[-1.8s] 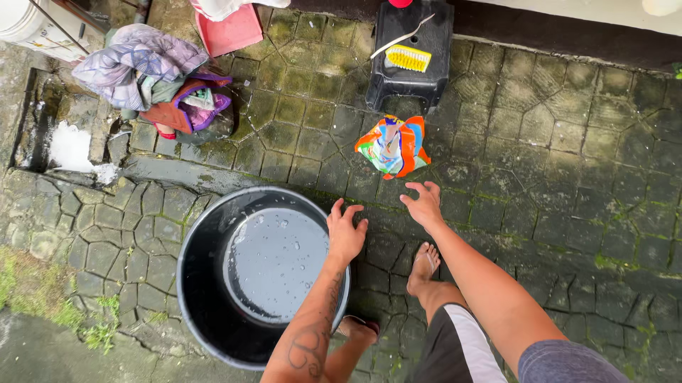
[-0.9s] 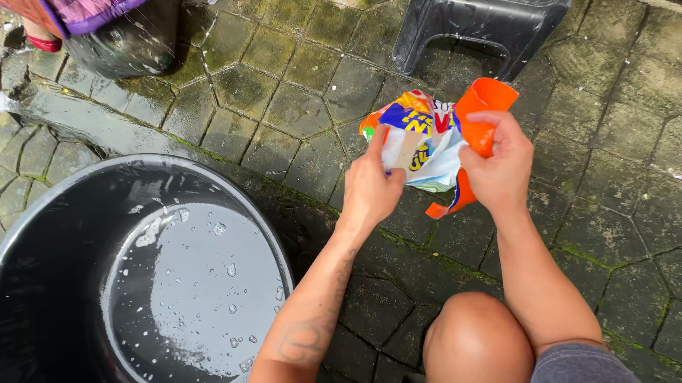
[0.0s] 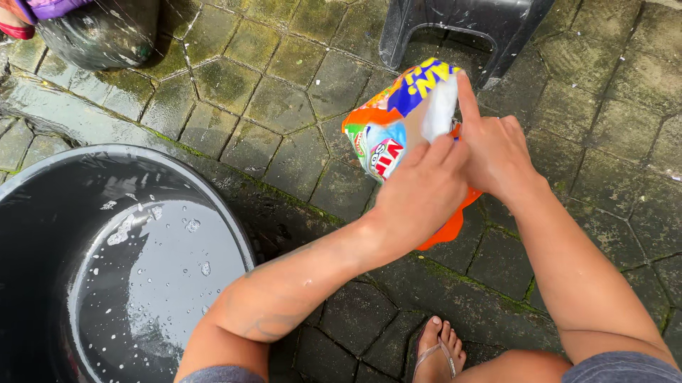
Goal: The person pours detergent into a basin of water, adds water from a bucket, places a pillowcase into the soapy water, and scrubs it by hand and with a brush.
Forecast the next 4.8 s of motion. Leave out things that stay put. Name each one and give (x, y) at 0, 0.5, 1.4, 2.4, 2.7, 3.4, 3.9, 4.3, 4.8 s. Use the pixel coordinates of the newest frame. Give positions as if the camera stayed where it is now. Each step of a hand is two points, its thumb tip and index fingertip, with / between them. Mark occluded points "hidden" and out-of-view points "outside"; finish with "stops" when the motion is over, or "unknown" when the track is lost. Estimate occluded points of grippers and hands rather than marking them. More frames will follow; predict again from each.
orange detergent bag: (410, 144) (411, 153) (422, 160) (424, 157) (418, 166) (396, 207) (404, 207) (397, 210) (393, 214)
left hand: (440, 183)/(443, 173) (423, 145)/(420, 144) (402, 128)/(403, 123) (399, 102)/(413, 98) (368, 103)/(394, 99) (181, 282)/(203, 278) (255, 267)/(257, 254) (397, 214)/(382, 179) (413, 195)/(402, 182)
right hand: (451, 167)/(467, 88) (448, 155)/(445, 80) (454, 152)/(445, 87) (452, 136)/(449, 92) (439, 142)/(432, 98) (415, 227)/(397, 198) (417, 237)/(384, 186) (419, 244)/(389, 168) (415, 257)/(378, 195)

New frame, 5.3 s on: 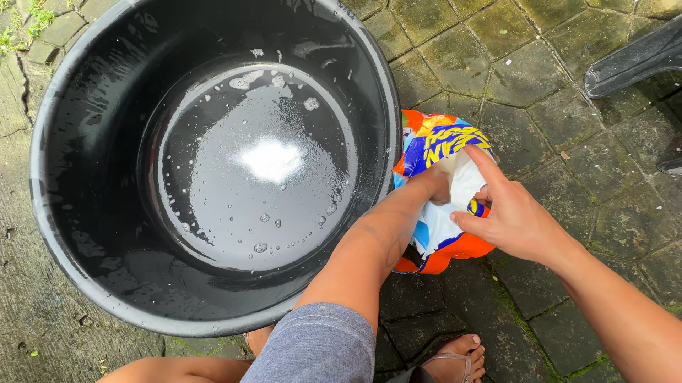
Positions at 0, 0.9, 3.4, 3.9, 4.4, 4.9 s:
orange detergent bag: (442, 189) (448, 188) outside stops
yellow scrub brush: hidden hidden hidden outside (264, 151) (265, 137)
left hand: (449, 197)/(453, 181) (457, 127)/(461, 138) (267, 183)/(264, 172) (280, 193)/(276, 183) (296, 190)/(298, 187) (278, 186)/(254, 172)
right hand: (457, 218)/(471, 143) (465, 219)/(489, 140) unknown

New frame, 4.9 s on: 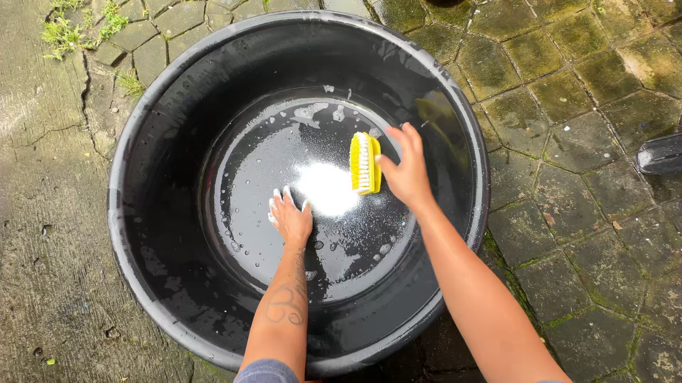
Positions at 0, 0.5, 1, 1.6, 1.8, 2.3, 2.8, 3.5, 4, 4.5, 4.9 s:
left hand: (308, 204)/(285, 189) (331, 193)/(309, 173) (324, 201)/(319, 187) (301, 235)/(307, 211) (276, 271)/(274, 236) unknown
right hand: (384, 163)/(391, 137) (417, 154)/(422, 138) (387, 174)/(389, 160) (379, 238)/(375, 208) (447, 330)/(442, 282) (244, 358)/(279, 225) unknown

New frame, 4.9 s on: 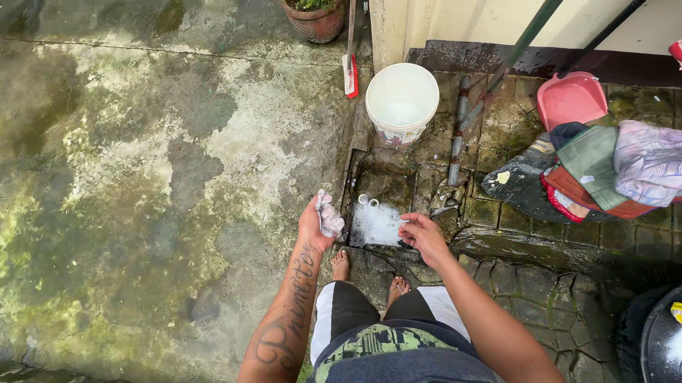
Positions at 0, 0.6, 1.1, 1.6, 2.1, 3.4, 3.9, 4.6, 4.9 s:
white plastic bucket: (402, 103) (402, 103) (402, 103) (402, 103) (409, 97) (381, 239) (427, 347) outside outside
left hand: (319, 189)/(324, 201) (352, 97)/(360, 102) (395, 46)/(398, 50) (408, 67)/(410, 70) (408, 51)/(412, 59) (395, 129)/(396, 122) (422, 283)/(436, 273) (497, 321)/(504, 326) (500, 343)/(484, 337)
right hand: (408, 225)/(406, 219) (423, 219)/(425, 214) (389, 176)/(394, 174) (382, 120)/(387, 123) (386, 115)/(392, 132) (355, 256)/(355, 281) (439, 355)/(428, 370) outside outside

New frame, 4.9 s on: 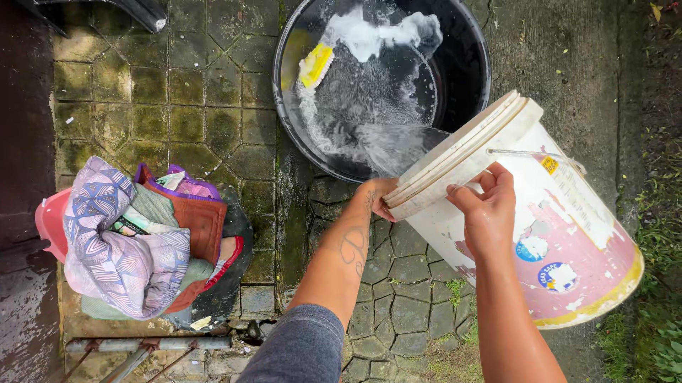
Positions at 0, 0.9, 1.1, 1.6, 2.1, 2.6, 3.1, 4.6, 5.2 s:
white plastic bucket: (514, 211) (565, 162) (422, 205) (224, 359) outside outside outside stops
lilac patterned pillowcase: (123, 243) (123, 243) (123, 243) (123, 243) (123, 243) (123, 243) (123, 243) (69, 200) (92, 83)
left hand: (406, 189)/(405, 204) (429, 201)/(427, 191) (368, 270)/(372, 251) outside outside outside outside (112, 222)/(51, 228) (47, 39)/outside
right hand: (454, 188)/(479, 160) (474, 217)/(539, 157) (463, 266)/(500, 223) (373, 356)/(366, 321) (362, 320)/(356, 301) (333, 341)/(324, 324) (370, 375)/(360, 352) (414, 134)/(403, 120) (445, 4)/(426, 0)

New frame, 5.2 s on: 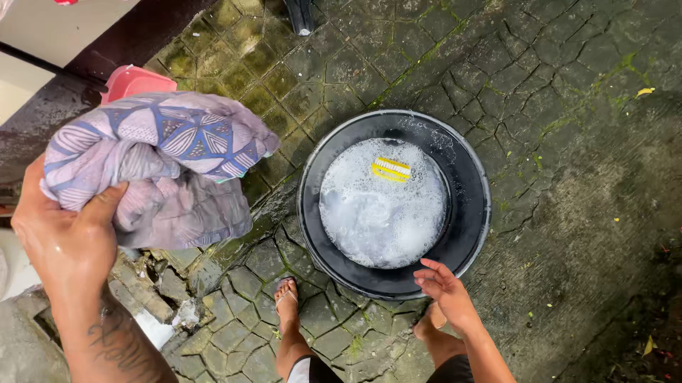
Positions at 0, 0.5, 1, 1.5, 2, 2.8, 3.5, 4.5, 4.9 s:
lilac patterned pillowcase: (160, 165) (365, 199) (363, 212) (363, 212) (363, 212) (363, 212) (363, 212) (363, 212) (374, 206)
black plastic stool: (299, 16) (299, 16) (299, 16) (299, 16) (299, 16) (299, 16) (308, 68) (339, 60) (339, 60)
thin white strap: hidden hidden hidden hidden hidden (246, 1) (246, 1) outside hidden
left hand: (123, 188)/(83, 153) (363, 207)/(357, 181) (410, 226)/(396, 217) (440, 212)/(428, 212) (380, 121)/(370, 120) (356, 118)/(348, 113) (358, 102)/(340, 104) (373, 162)/(361, 166) (394, 222)/(395, 240)
right hand: (423, 286)/(422, 266) (507, 267)/(502, 249) (465, 201)/(453, 190) (454, 131)/(440, 126) (366, 87)/(358, 85) (290, 10)/(290, 17) (340, 43)/(330, 61) outside (364, 73)/(349, 72)

